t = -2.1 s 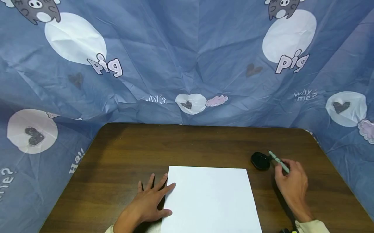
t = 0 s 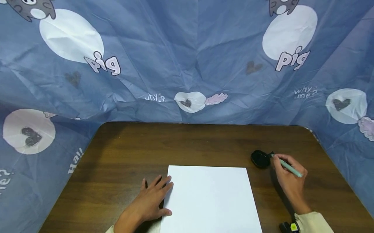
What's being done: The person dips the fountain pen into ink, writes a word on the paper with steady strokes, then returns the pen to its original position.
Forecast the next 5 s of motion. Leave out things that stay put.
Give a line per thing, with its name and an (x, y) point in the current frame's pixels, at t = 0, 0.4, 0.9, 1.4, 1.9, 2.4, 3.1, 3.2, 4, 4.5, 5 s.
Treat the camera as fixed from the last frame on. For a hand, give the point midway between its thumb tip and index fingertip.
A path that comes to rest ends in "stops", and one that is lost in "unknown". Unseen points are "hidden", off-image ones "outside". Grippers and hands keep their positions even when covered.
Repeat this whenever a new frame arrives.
mint green fountain pen: (287, 166) (279, 164) (273, 162) (273, 162) (276, 162) (277, 163) (255, 167) (251, 167) (201, 176) (198, 178) (197, 179)
left hand: (173, 194) (173, 198) (173, 200) stops
right hand: (269, 154) (263, 154) (257, 156) (257, 156) (261, 156) (261, 154) (239, 157) (236, 157) (188, 171) (185, 175) (185, 176)

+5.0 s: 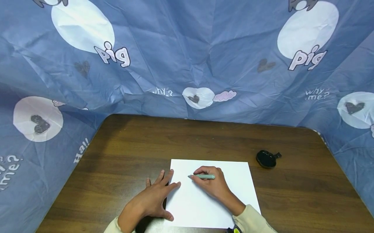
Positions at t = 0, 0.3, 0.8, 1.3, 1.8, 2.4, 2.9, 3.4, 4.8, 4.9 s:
mint green fountain pen: (202, 176) (202, 176) (203, 176) (210, 176) (223, 177) (246, 180) (247, 179) (222, 172) (218, 183) (217, 186)
right hand: (190, 173) (190, 173) (192, 172) (197, 172) (210, 173) (230, 175) (231, 172) (211, 167) (206, 177) (205, 180)

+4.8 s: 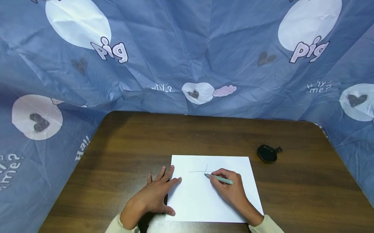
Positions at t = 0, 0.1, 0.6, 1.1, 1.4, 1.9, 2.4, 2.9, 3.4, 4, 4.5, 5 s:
mint green fountain pen: (219, 179) (218, 181) (205, 197) (214, 183) (220, 178) (220, 178) (221, 179) (226, 184) (238, 194) (246, 200) (261, 189) (286, 174)
right hand: (207, 173) (206, 175) (193, 190) (202, 176) (209, 171) (208, 171) (209, 172) (214, 177) (224, 186) (231, 190) (248, 179) (276, 166)

